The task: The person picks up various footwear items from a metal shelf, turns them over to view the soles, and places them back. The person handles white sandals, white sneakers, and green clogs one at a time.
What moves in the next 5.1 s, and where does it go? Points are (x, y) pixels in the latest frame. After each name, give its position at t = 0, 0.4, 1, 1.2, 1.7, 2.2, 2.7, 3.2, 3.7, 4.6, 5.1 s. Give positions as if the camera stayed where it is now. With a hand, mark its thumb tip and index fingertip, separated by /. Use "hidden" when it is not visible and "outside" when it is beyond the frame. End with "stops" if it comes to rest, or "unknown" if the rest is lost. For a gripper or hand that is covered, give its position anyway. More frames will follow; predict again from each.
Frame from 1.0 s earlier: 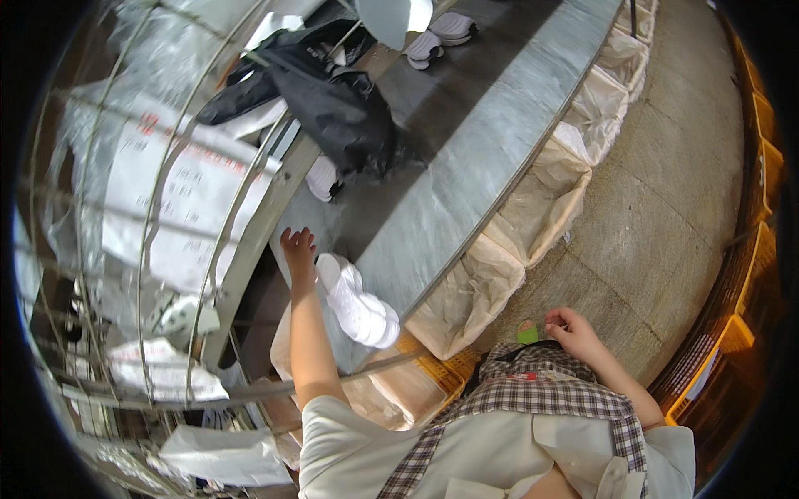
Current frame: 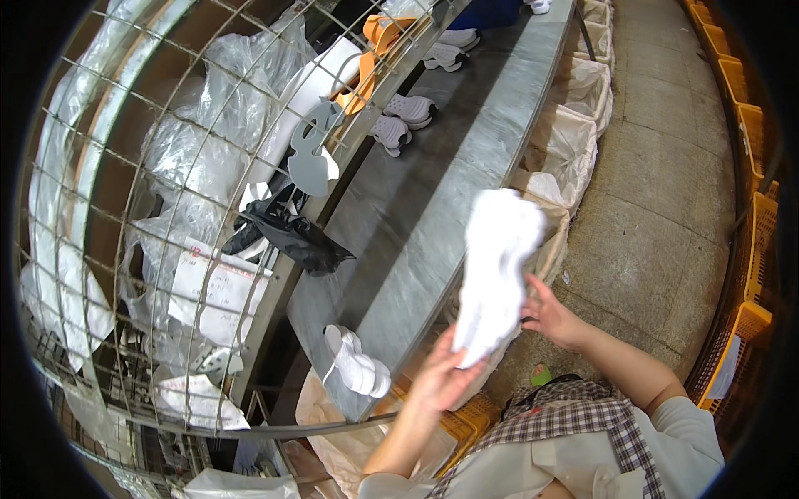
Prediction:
pair of white shoe soles with black tread: (496, 272) (588, 303) (592, 342) (590, 346) (584, 346) (581, 347) (582, 351) (581, 332) (595, 350) (599, 358) (595, 338)
left hand: (461, 348)/(463, 322) (571, 338)/(556, 309) (579, 330)/(595, 328) (576, 335)/(593, 333) (573, 335)/(590, 333) (577, 334)/(600, 343) (576, 340)/(598, 346) (567, 317)/(586, 304) (588, 321)/(608, 317) (596, 322)/(616, 323) (576, 322)/(600, 315)
right hand: (542, 294)/(527, 280) (614, 301)/(586, 281) (618, 310)/(584, 337) (617, 313)/(584, 342) (614, 314)/(579, 342) (611, 309)/(577, 343) (608, 315)/(576, 345) (601, 345)/(604, 295) (614, 317)/(610, 317) (611, 344)/(616, 333) (667, 286)/(652, 278)

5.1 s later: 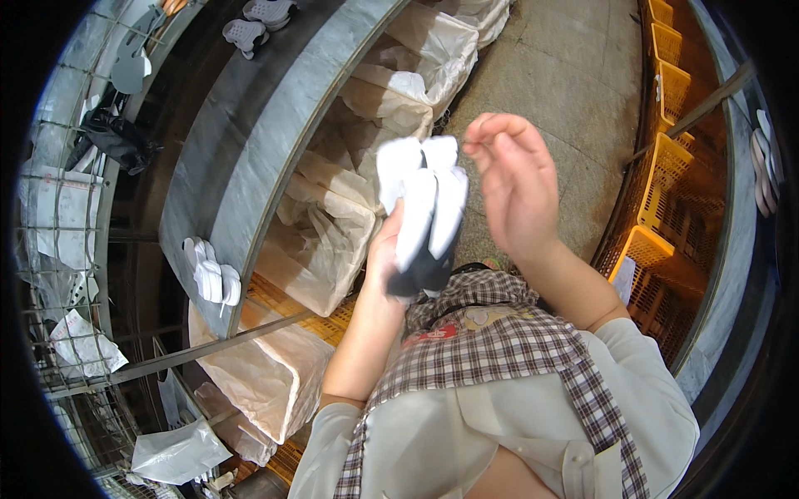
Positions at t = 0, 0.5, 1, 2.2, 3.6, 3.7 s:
pair of white shoe soles with black tread: (422, 215) (391, 179) (387, 179) (385, 191) (345, 197) (349, 197)
left hand: (396, 196)/(430, 191) (360, 196)/(378, 163) (359, 193)/(380, 163) (363, 201)/(377, 182) (340, 193)/(373, 177) (333, 197)/(364, 178)
right hand: (494, 142)/(472, 132) (433, 172)/(407, 160) (432, 181)/(411, 162) (449, 199)/(422, 191) (403, 280)/(390, 197) (415, 264)/(400, 181)

